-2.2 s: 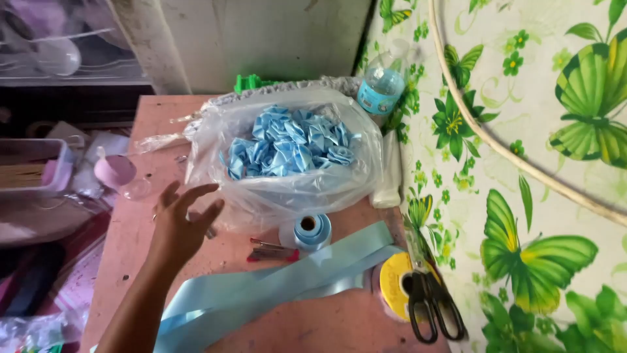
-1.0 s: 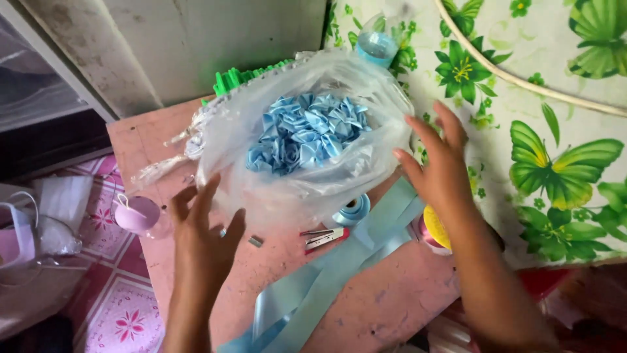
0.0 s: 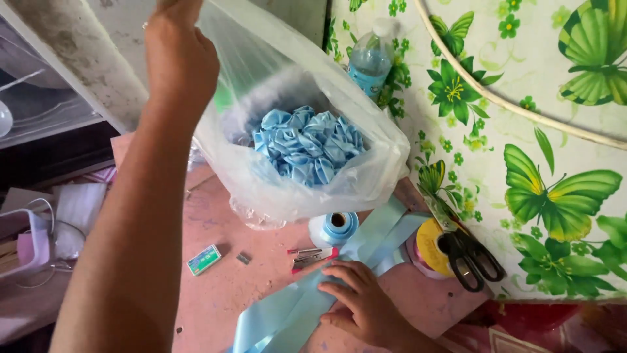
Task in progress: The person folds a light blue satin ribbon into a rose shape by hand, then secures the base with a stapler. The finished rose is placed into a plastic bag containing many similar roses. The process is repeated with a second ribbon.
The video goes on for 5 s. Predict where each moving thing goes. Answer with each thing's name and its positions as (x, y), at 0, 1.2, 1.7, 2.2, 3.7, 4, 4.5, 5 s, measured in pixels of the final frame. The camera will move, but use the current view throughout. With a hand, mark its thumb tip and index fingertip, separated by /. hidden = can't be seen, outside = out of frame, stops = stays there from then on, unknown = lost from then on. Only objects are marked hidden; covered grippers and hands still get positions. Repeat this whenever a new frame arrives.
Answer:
clear plastic bag of blue ribbon roses: (299, 132) (292, 152) stops
light blue satin ribbon: (309, 299) (282, 306) (312, 278) (268, 297) (286, 295) (286, 309) (290, 306) (285, 307)
left hand: (188, 45)/outside (262, 304)/(275, 286) unknown
right hand: (320, 317)/(320, 288) (313, 312)/(312, 273) (366, 259)/(365, 248) (316, 256)/(298, 243) (300, 262)/(287, 257) (299, 270)/(292, 265) (299, 264)/(293, 261) (302, 267)/(294, 257)

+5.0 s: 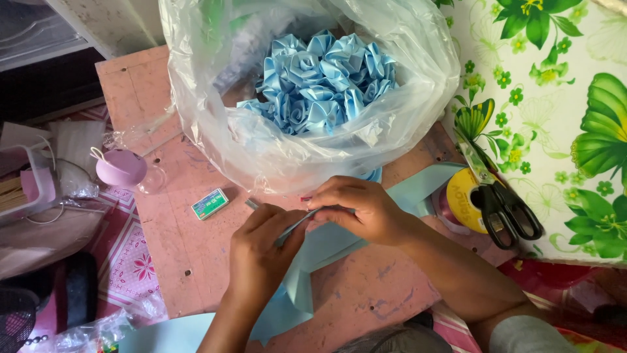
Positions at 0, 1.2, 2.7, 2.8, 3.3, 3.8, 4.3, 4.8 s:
light blue satin ribbon: (297, 257) (311, 252) (305, 243) (301, 242) (386, 180) (305, 186) (296, 211) (303, 191)
left hand: (303, 221)/(303, 214) (301, 214)/(304, 210) (304, 220)/(305, 215) (300, 219)/(302, 212) (344, 178)/(386, 148) (280, 176)/(296, 173) (276, 190)/(284, 196) (291, 195)/(291, 172)
right hand: (319, 218)/(311, 207) (312, 214)/(308, 210) (313, 219)/(312, 210) (313, 220)/(312, 213) (382, 188)/(391, 171) (331, 162)/(325, 142) (311, 185)/(296, 178) (325, 177)/(319, 165)

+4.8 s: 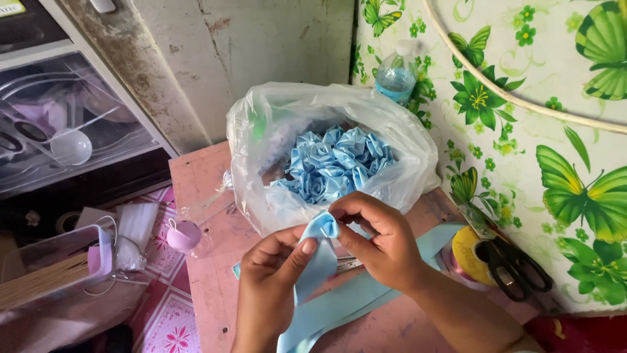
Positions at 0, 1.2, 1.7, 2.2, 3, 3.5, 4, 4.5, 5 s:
light blue satin ribbon: (319, 240) (316, 245) (327, 250) (338, 248) (333, 249) (318, 246) (329, 244) (331, 253) (336, 239)
left hand: (311, 245)/(311, 229) (314, 251)/(312, 230) (302, 248)/(314, 249) (329, 261)/(324, 240) (323, 254)/(319, 255) (311, 250)/(312, 238) (304, 250)/(309, 247) (309, 247)/(314, 248) (314, 254)/(327, 235)
right hand: (333, 227)/(329, 219) (334, 247)/(337, 243) (338, 238)/(328, 227) (342, 241)/(334, 231) (336, 248)/(328, 236) (338, 239)/(328, 238) (340, 233)/(330, 215) (333, 252)/(321, 235) (346, 233)/(330, 219)

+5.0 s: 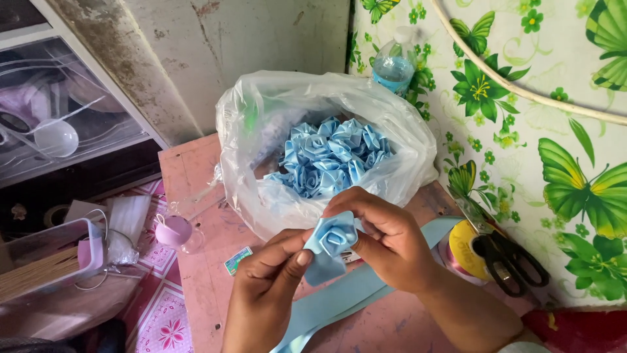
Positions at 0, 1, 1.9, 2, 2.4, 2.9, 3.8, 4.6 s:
light blue satin ribbon: (332, 238) (324, 251) (330, 257) (331, 252) (333, 235) (330, 240) (327, 252) (332, 238)
left hand: (308, 253)/(322, 233) (306, 252)/(306, 239) (300, 248)/(308, 255) (300, 250)/(313, 250) (306, 250)/(319, 233) (300, 248)/(314, 238) (291, 248)/(300, 247) (310, 260)/(317, 235)
right hand: (343, 232)/(325, 217) (335, 244)/(332, 238) (331, 249)/(316, 236) (335, 242)/(319, 230) (335, 229)/(325, 215) (336, 235)/(329, 220) (339, 235)/(321, 230) (346, 230)/(324, 216)

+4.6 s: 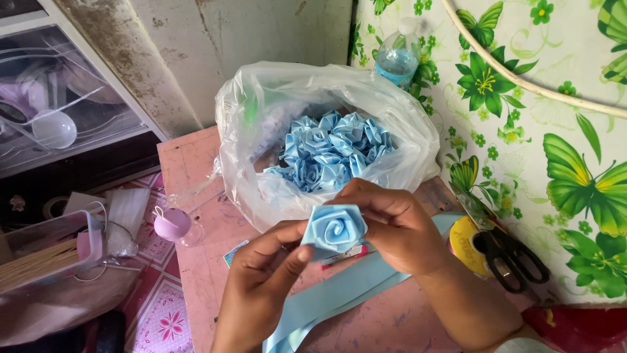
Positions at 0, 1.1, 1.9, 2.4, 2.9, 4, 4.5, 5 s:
light blue satin ribbon: (334, 231) (318, 241) (333, 239) (330, 245) (339, 227) (332, 240) (327, 265) (332, 252)
left hand: (312, 253)/(319, 228) (301, 247)/(298, 231) (295, 249)/(302, 249) (295, 244)/(309, 245) (313, 257)/(322, 231) (318, 258)/(313, 245) (308, 260)/(309, 251) (300, 259)/(304, 246)
right hand: (349, 223)/(327, 209) (336, 240)/(321, 228) (341, 233)/(328, 213) (329, 249)/(322, 245) (340, 218)/(325, 206) (345, 244)/(338, 223) (332, 254)/(326, 247) (336, 244)/(317, 233)

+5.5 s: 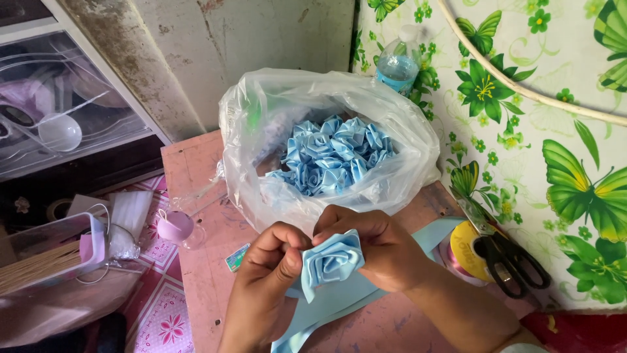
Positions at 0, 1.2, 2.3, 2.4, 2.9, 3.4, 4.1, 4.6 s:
light blue satin ribbon: (331, 262) (330, 249) (336, 240) (334, 243) (343, 235) (339, 234) (323, 246) (320, 239)
left hand: (294, 251)/(301, 252) (310, 249)/(310, 243) (304, 259)/(314, 238) (307, 258)/(308, 241) (319, 265)/(323, 234) (325, 267)/(320, 246) (319, 263)/(306, 242) (311, 247)/(301, 249)
right hand: (333, 250)/(318, 239) (331, 245)/(314, 227) (336, 240)/(328, 237) (332, 243)/(327, 243) (343, 232)/(335, 221) (335, 233)/(334, 226) (328, 256)/(313, 225) (332, 263)/(336, 235)

